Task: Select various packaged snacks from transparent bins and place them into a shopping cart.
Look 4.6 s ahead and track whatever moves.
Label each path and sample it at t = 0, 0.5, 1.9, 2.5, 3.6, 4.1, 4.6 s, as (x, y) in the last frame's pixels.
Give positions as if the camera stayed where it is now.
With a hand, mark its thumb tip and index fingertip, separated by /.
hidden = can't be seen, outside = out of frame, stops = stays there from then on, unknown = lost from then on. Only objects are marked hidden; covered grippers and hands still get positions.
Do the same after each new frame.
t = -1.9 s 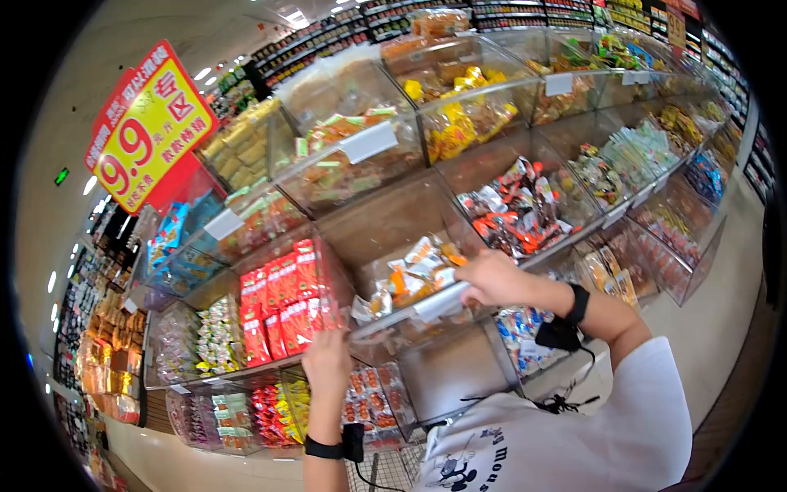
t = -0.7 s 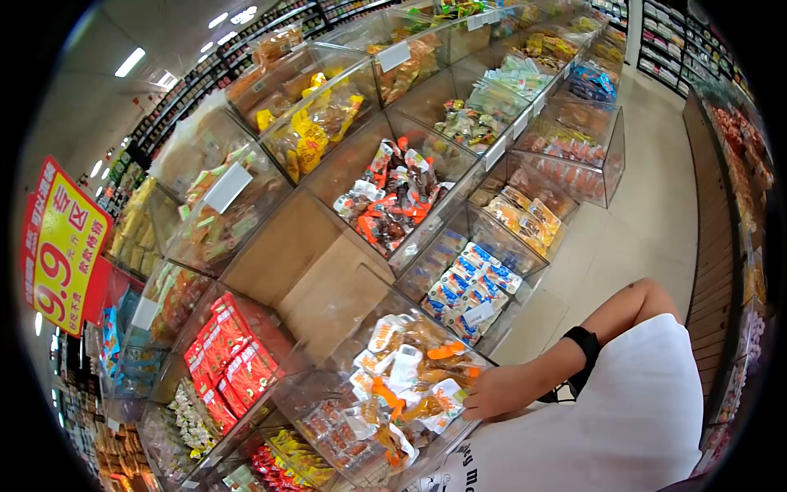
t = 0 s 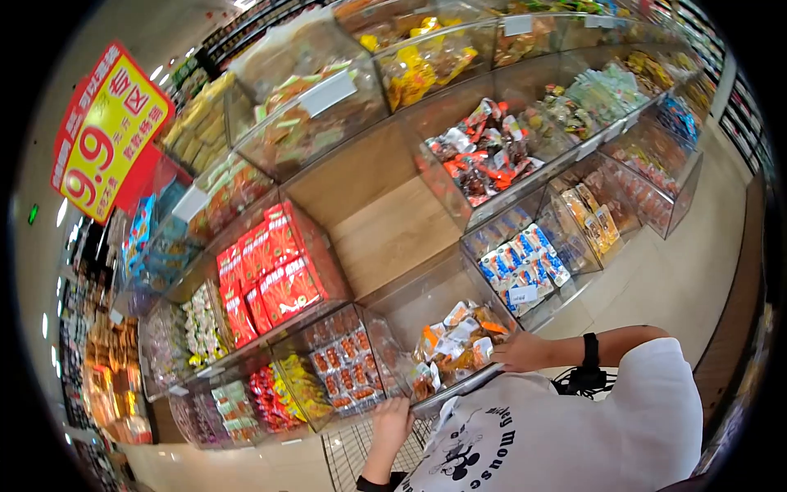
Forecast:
orange and white snack packet: hidden hidden (413, 468) (430, 489) outside stops
orange and white snack packet: hidden hidden hidden hidden (415, 322) (427, 452) (426, 491)
left hand: (411, 414)/(407, 409) (412, 406)/(410, 399) (399, 483)/(396, 480) outside outside (389, 489)/(383, 480) outside
right hand: (506, 372)/(500, 361) (500, 364)/(492, 357) (380, 473)/(383, 466) (406, 486)/(402, 485) (397, 347)/(399, 350) (419, 485)/(417, 478) outside

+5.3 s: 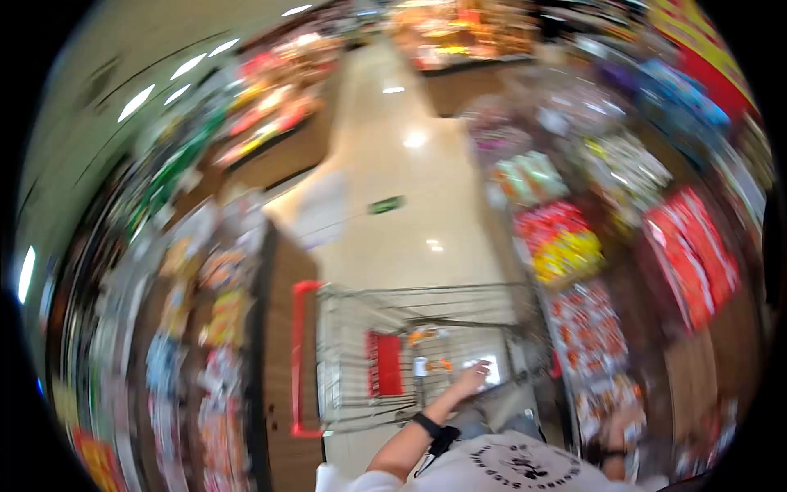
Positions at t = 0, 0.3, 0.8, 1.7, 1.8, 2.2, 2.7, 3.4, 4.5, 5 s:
orange and white snack packet: hidden hidden (625, 418) (428, 380) (428, 380) (428, 380) (428, 380) (428, 380) hidden hidden
orange and white snack packet: hidden hidden hidden hidden hidden hidden (595, 402) (495, 365) (460, 375) (460, 375)
left hand: (485, 372)/(488, 366) (486, 387)/(488, 383) (542, 383)/(543, 379) (410, 392)/(397, 382) (413, 395)/(406, 388) (481, 389)/(483, 383) (529, 392)/(532, 385) (492, 369)/(495, 366) (588, 379)/(591, 381) (603, 404)/(619, 395)
right hand: (619, 403)/(637, 399) (612, 420)/(626, 416) (634, 419)/(634, 419) (455, 387)/(457, 384) (476, 389)/(475, 387) (609, 400)/(617, 394) (593, 414)/(596, 419) (493, 383)/(498, 377) (588, 414)/(597, 411) (597, 414)/(608, 408)

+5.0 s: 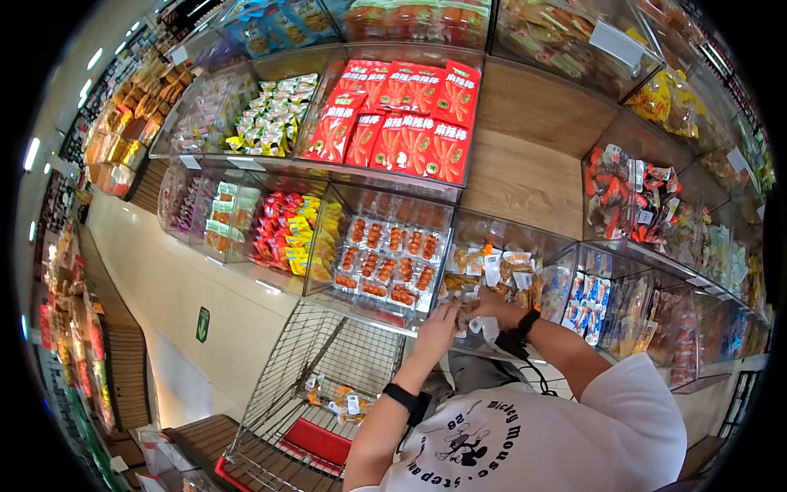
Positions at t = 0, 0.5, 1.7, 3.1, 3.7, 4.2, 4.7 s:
orange and white snack packet: (473, 320) (452, 328) (348, 398) hidden hidden hidden hidden
orange and white snack packet: hidden hidden (450, 322) (351, 415) hidden hidden hidden
orange and white snack packet: hidden hidden hidden hidden (496, 308) (426, 330) (354, 408)
left hand: (453, 325)/(459, 303) (454, 337)/(447, 313) (400, 355)/(400, 342) (347, 427)/(346, 423) (415, 347)/(417, 337) (421, 352)/(418, 339) (351, 429)/(341, 428)
right hand: (468, 321)/(477, 298) (475, 311)/(465, 313) (451, 335)/(454, 325) (367, 406)/(367, 403) (502, 320)/(497, 304) (431, 343)/(427, 330) (356, 417)/(354, 405)

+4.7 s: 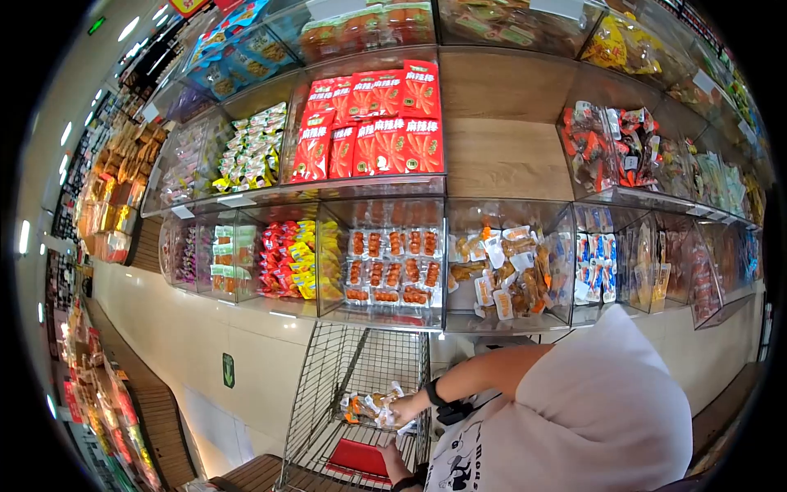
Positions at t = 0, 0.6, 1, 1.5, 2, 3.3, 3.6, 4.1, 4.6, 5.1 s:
orange and white snack packet: hidden (511, 245) (511, 255) (388, 379) (364, 423) hidden hidden hidden hidden hidden
orange and white snack packet: hidden hidden hidden hidden hidden (459, 314) (397, 390) (385, 418) hidden hidden
left hand: (392, 437)/(383, 439) (443, 324)/(443, 311) (485, 299)/(470, 282) (391, 386)/(382, 381) (383, 396)/(377, 387) (453, 323)/(450, 312) (399, 404)/(392, 398) (378, 427)/(375, 422) (439, 332)/(438, 322) (482, 309)/(471, 295)
right hand: (395, 424)/(390, 413) (515, 256)/(512, 235) (514, 262)/(520, 253) (400, 387)/(386, 367) (425, 356)/(421, 357) (460, 311)/(452, 298) (396, 395)/(392, 383) (407, 402)/(404, 397) (503, 298)/(494, 288) (502, 297)/(497, 290)

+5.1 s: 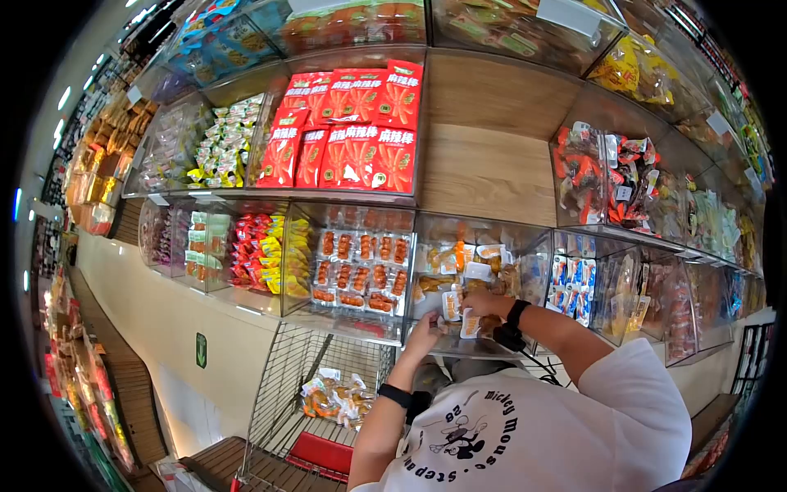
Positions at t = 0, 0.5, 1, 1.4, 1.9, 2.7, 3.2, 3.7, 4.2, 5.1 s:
orange and white snack packet: (450, 306) (366, 374) (348, 401) hidden hidden hidden hidden hidden hidden hidden
orange and white snack packet: hidden hidden hidden (500, 289) (451, 294) (343, 380) hidden hidden hidden hidden
orange and white snack packet: hidden hidden hidden hidden hidden hidden (449, 314) (430, 345) (333, 368) (328, 361)
left hand: (444, 328)/(435, 312) (370, 387)/(363, 376) (336, 420)/(326, 416) (366, 347)/(366, 336) (410, 344)/(410, 328) (345, 394)/(345, 386) (440, 325)/(434, 308) (400, 374)/(393, 358) (321, 394)/(317, 394) (442, 306)/(441, 298)
right hand: (468, 315)/(463, 308) (360, 375)/(356, 370) (364, 372)/(361, 364) (496, 285)/(510, 275) (453, 322)/(451, 310) (408, 352)/(401, 348) (449, 337)/(455, 319) (411, 346)/(405, 354) (321, 376)/(323, 375) (478, 275)/(482, 259)

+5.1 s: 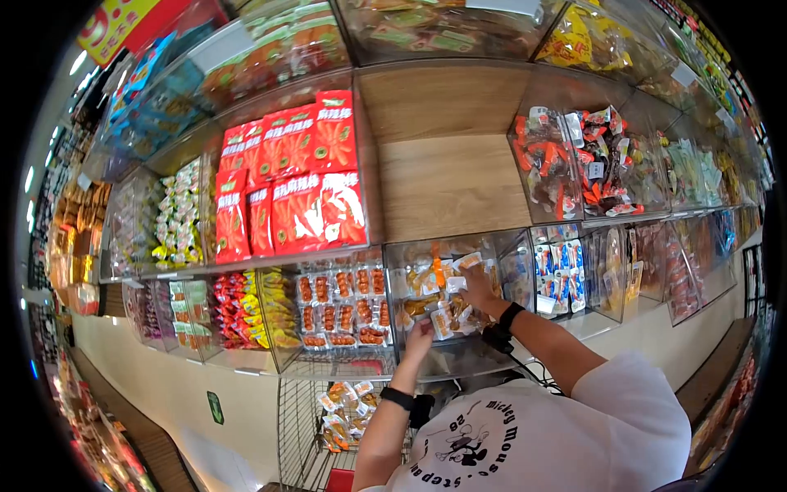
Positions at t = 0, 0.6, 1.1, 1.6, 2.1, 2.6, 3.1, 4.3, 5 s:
orange and white snack packet: (470, 269) (419, 358) (367, 408) (363, 399) (363, 399) hidden hidden hidden hidden
orange and white snack packet: hidden hidden hidden (454, 320) (471, 312) (399, 412) (331, 433) hidden hidden
orange and white snack packet: hidden hidden hidden hidden hidden hidden hidden (444, 301) (346, 428)
left hand: (432, 330)/(429, 322) (419, 382)/(401, 363) (369, 428)/(355, 423) (386, 406)/(380, 395) (414, 359)/(411, 346) (391, 423)/(388, 413) (330, 458)/(322, 456) (430, 349)/(425, 337) (351, 438)/(334, 436)
right hand: (461, 290)/(461, 273) (406, 353)/(405, 346) (359, 423)/(360, 399) (455, 315)/(449, 304) (481, 303)/(482, 301) (422, 394)/(425, 390) (356, 426)/(358, 417) (449, 303)/(444, 297) (379, 421)/(381, 415)

